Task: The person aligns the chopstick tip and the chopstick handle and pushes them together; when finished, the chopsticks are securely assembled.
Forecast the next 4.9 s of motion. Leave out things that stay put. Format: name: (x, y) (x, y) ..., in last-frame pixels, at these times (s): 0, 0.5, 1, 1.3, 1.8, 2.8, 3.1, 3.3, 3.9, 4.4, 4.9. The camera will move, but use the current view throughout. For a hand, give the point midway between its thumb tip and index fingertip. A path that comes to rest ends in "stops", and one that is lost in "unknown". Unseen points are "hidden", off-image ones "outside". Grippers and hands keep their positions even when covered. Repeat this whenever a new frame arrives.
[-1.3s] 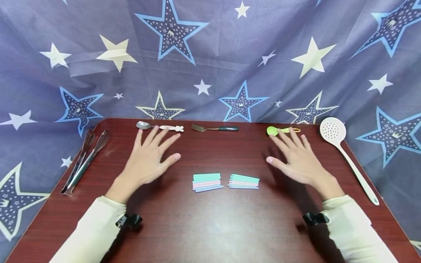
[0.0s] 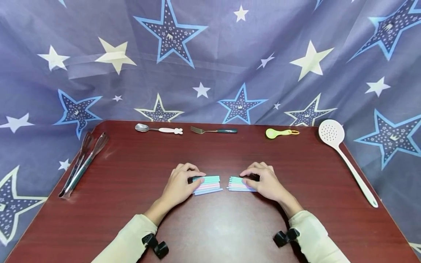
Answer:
teal chopstick handle: (207, 177) (207, 177) (205, 177) (205, 176) (202, 167) (209, 164) (209, 165) stops
teal chopstick tip: (242, 178) (242, 178) (243, 178) (244, 178) (247, 169) (238, 165) (238, 166) stops
left hand: (201, 176) (200, 177) (200, 177) (201, 177) (198, 166) (204, 164) (205, 165) (205, 165) (207, 169) (208, 171) (205, 167)
right hand: (237, 178) (237, 179) (238, 178) (239, 178) (240, 170) (231, 166) (231, 167) (230, 167) stops

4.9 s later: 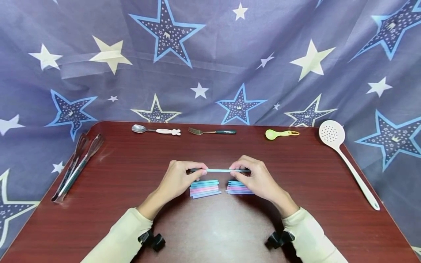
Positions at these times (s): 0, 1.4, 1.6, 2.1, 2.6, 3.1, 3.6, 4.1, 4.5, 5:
teal chopstick handle: (207, 171) (147, 148) stops
teal chopstick tip: (236, 171) (171, 143) stops
left hand: (203, 170) (145, 146) (144, 147) (144, 144) (171, 151) (192, 170) (197, 180) stops
right hand: (227, 172) (237, 182) stops

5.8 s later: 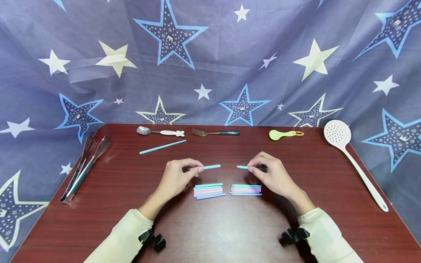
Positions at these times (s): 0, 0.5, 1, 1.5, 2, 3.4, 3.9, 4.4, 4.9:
teal chopstick handle: (205, 168) (206, 164) (208, 166) (210, 167) (211, 168) (210, 169) (212, 170) (199, 169) (164, 157)
teal chopstick tip: (250, 168) (245, 162) (242, 165) (240, 166) (240, 167) (239, 168) (238, 168) (228, 169) (191, 152)
left hand: (199, 167) (200, 164) (203, 166) (204, 167) (204, 168) (205, 169) (206, 170) (195, 169) (160, 156)
right hand: (243, 168) (238, 162) (235, 165) (234, 166) (233, 167) (231, 168) (231, 169) (232, 169) (239, 175)

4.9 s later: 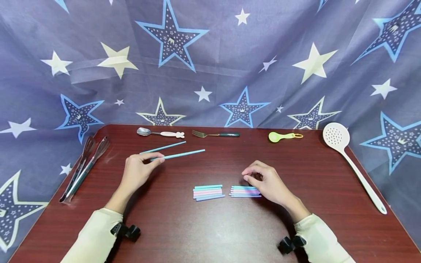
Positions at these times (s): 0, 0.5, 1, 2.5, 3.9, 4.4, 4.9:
teal chopstick handle: (164, 158) (155, 157) stops
teal chopstick tip: (191, 153) (180, 150) (178, 149) stops
teal chopstick tip: (245, 187) (245, 187) (245, 187) (245, 187) (245, 187) (245, 186) (248, 179)
left hand: (161, 157) (151, 156) (150, 156) (192, 167) (205, 187) (205, 185) (202, 178)
right hand: (239, 177) (239, 186) (239, 188) (239, 188) (239, 187) (240, 186) (241, 178)

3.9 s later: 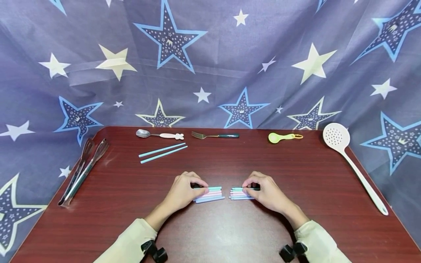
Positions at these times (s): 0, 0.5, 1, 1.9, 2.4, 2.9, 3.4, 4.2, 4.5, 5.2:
teal chopstick handle: (208, 188) (207, 188) (205, 180) (206, 170) (208, 172) (208, 172) (209, 173) (209, 174) (210, 175) (201, 171)
teal chopstick tip: (245, 188) (245, 187) (248, 180) (239, 169) (238, 170) (238, 171) (237, 172) (235, 173) (235, 173) (231, 171)
left hand: (204, 188) (204, 187) (201, 179) (203, 169) (205, 171) (205, 172) (206, 173) (207, 174) (207, 175) (198, 171)
right hand: (239, 188) (239, 187) (241, 180) (232, 169) (230, 170) (230, 172) (229, 172) (228, 174) (227, 174) (230, 171)

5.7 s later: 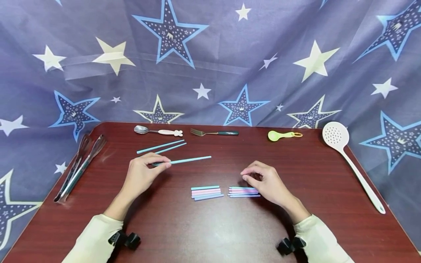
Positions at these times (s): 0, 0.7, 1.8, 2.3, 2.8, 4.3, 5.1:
teal chopstick handle: (169, 163) (156, 159) stops
teal chopstick tip: (197, 159) (179, 152) stops
teal chopstick handle: (205, 188) (205, 188) (205, 188) (205, 188) (205, 188) (206, 189) (201, 179)
left hand: (167, 162) (152, 159) (152, 158) (165, 160) (197, 181) (201, 189) (198, 178)
right hand: (238, 176) (238, 186) (237, 189) (237, 189) (237, 189) (237, 189) (240, 182)

